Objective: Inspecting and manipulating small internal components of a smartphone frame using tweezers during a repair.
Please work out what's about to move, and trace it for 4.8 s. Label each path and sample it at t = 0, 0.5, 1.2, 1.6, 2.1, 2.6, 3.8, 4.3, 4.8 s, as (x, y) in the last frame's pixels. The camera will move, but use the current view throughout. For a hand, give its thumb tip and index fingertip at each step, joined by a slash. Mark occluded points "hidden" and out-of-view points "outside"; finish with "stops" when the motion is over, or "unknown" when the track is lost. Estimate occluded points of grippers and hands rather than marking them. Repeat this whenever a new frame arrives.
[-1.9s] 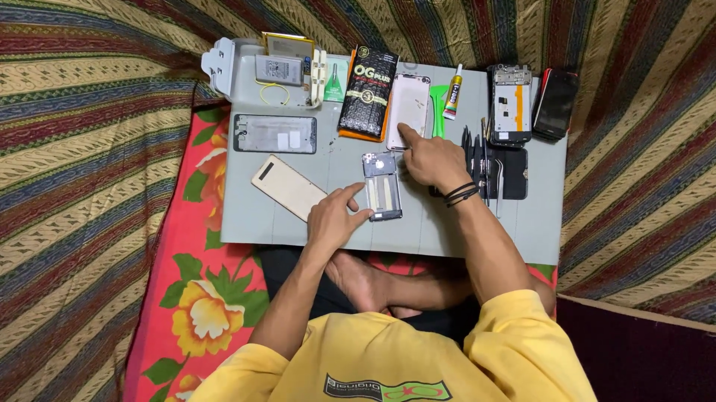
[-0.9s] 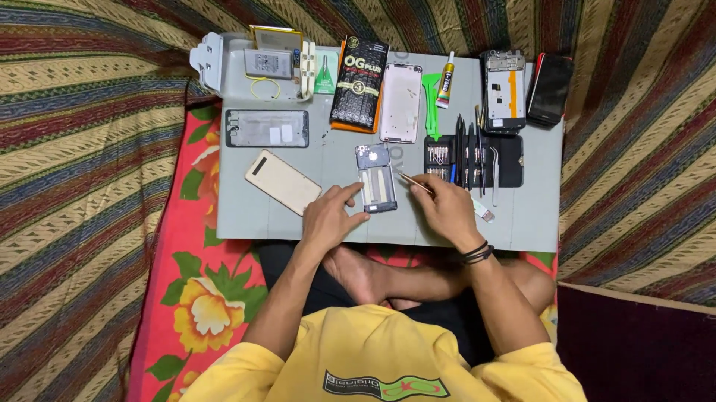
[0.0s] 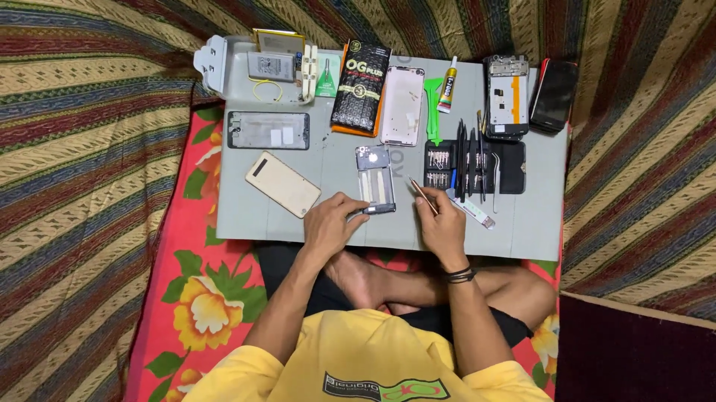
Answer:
dark smartphone inner frame: (376, 180) (374, 183) (380, 188) (385, 189) (388, 190) (388, 189) (376, 183) (378, 184) (393, 191)
copper precision screwdriver: (425, 198) (422, 197) (411, 186) (411, 190) (413, 195) (412, 193) (397, 185) (400, 187) (419, 184)
left hand: (365, 217)/(366, 209) (366, 220)/(365, 212) (366, 221)/(366, 216) (366, 220)/(367, 215) (367, 218)/(371, 215) (366, 219)/(370, 215) (366, 217)/(366, 211) (367, 219)/(366, 213) (366, 200)/(346, 173)
right hand: (421, 201)/(422, 192) (413, 200)/(415, 200) (405, 192)/(401, 186) (403, 199)/(402, 191) (403, 202)/(403, 192) (404, 200)/(403, 189) (392, 191)/(396, 189) (395, 194)/(398, 190) (413, 196)/(411, 203)

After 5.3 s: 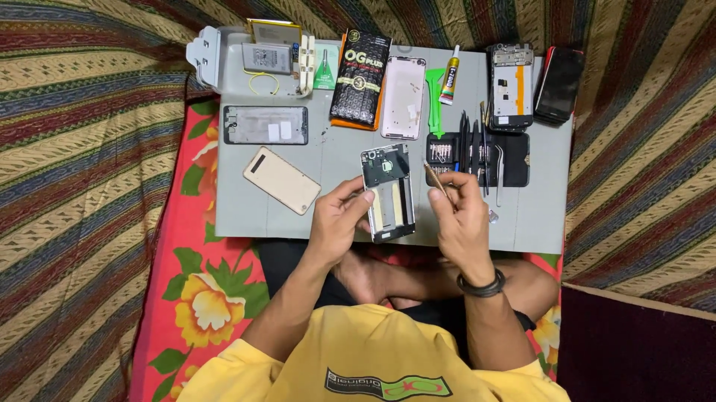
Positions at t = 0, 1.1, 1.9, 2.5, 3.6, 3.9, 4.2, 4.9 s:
copper precision screwdriver: (437, 182) (414, 203) (409, 199) (414, 201) (403, 175) (394, 161) (395, 161) (390, 169)
left hand: (370, 198)/(372, 178) (378, 203)/(376, 181) (379, 202)/(378, 182) (383, 203)/(383, 185) (380, 187)/(380, 173) (370, 177)/(370, 167) stops
right hand: (434, 192)/(437, 181) (416, 209)/(413, 202) (414, 197)/(414, 186) (410, 195)/(409, 174) (402, 184)/(403, 150) (394, 167)/(393, 146) (395, 162)/(391, 145) (392, 174)/(392, 166)

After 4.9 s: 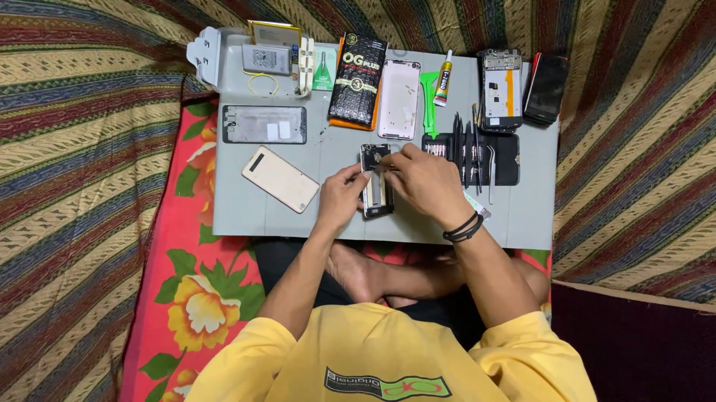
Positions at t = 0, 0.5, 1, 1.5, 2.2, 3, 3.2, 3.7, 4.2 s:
copper precision screwdriver: (388, 169) (385, 165) (397, 165) (411, 125) (408, 122) (402, 127) (401, 128) (417, 135) (420, 175)
left hand: (366, 177)/(365, 168) (366, 177)/(364, 168) (366, 177)/(364, 167) (366, 177)/(364, 168) (365, 179)/(364, 169) (364, 180)/(364, 170) (365, 180)/(365, 170) (366, 175)/(357, 162) (357, 184)/(351, 164)
right hand: (390, 174)/(390, 166) (389, 165)/(398, 168) (403, 170)/(406, 164) (415, 134)/(410, 116) (411, 129)/(404, 110) (407, 132)/(402, 118) (408, 136)/(401, 118) (417, 143)/(419, 131) (415, 179)/(411, 169)

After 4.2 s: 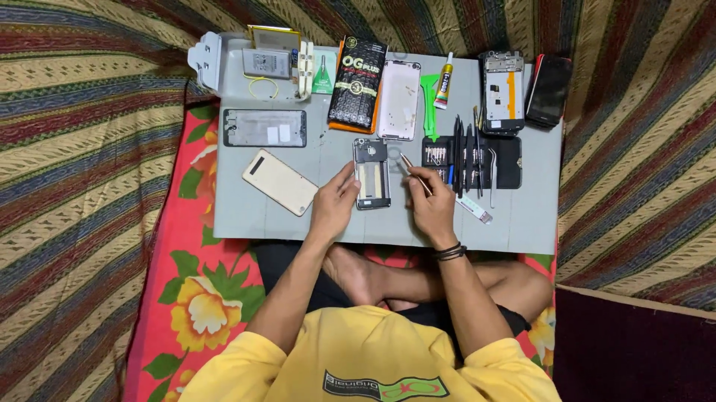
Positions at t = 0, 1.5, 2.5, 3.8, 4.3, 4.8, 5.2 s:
copper precision screwdriver: (417, 178) (436, 158) (412, 163) hidden hidden (388, 152) (389, 155)
left hand: (355, 187)/(349, 167) (364, 201)/(373, 162) (372, 194)/(366, 158) stops
right hand: (413, 181)/(408, 172) (431, 151)/(424, 154) (419, 165)/(412, 164) (402, 152)/(405, 156) (396, 143)/(395, 143) (400, 143)/(400, 140) (396, 150)/(398, 140)

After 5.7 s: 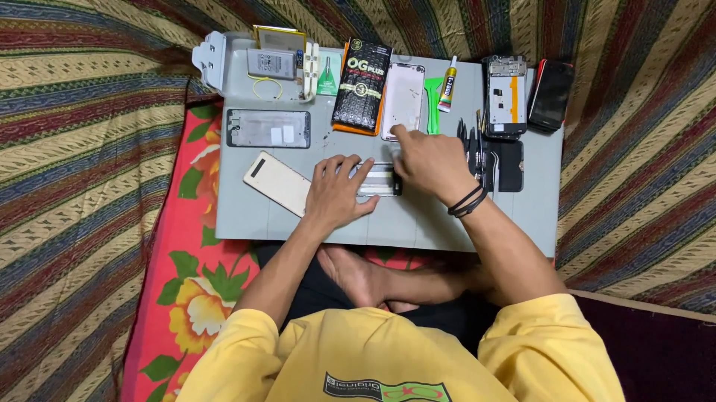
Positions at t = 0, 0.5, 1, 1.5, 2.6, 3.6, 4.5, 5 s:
copper precision screwdriver: (395, 160) (395, 163) (395, 168) (379, 176) (415, 153) (441, 183) (415, 210) (417, 210)
right hand: (402, 156)/(402, 136) (401, 161)/(400, 143) (407, 156)/(403, 145) (378, 165)/(396, 161) (421, 149)/(431, 136) (450, 157)/(454, 146) (402, 192)/(402, 183) (405, 188)/(404, 185)

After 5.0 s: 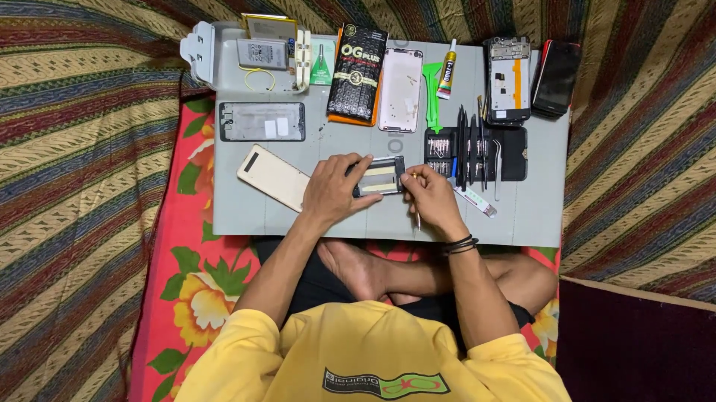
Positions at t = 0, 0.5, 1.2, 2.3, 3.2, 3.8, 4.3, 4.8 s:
copper precision screwdriver: (417, 203) (428, 184) (437, 183) (410, 198) stops
silver curved tweezers: (497, 171) (497, 171) (497, 171) (497, 171) (444, 185) (424, 180) stops
right hand: (404, 180)/(404, 178) (440, 159)/(433, 152) (442, 195)/(450, 189) (455, 184)/(456, 183) (434, 181)/(439, 171) (422, 183)/(424, 174) stops

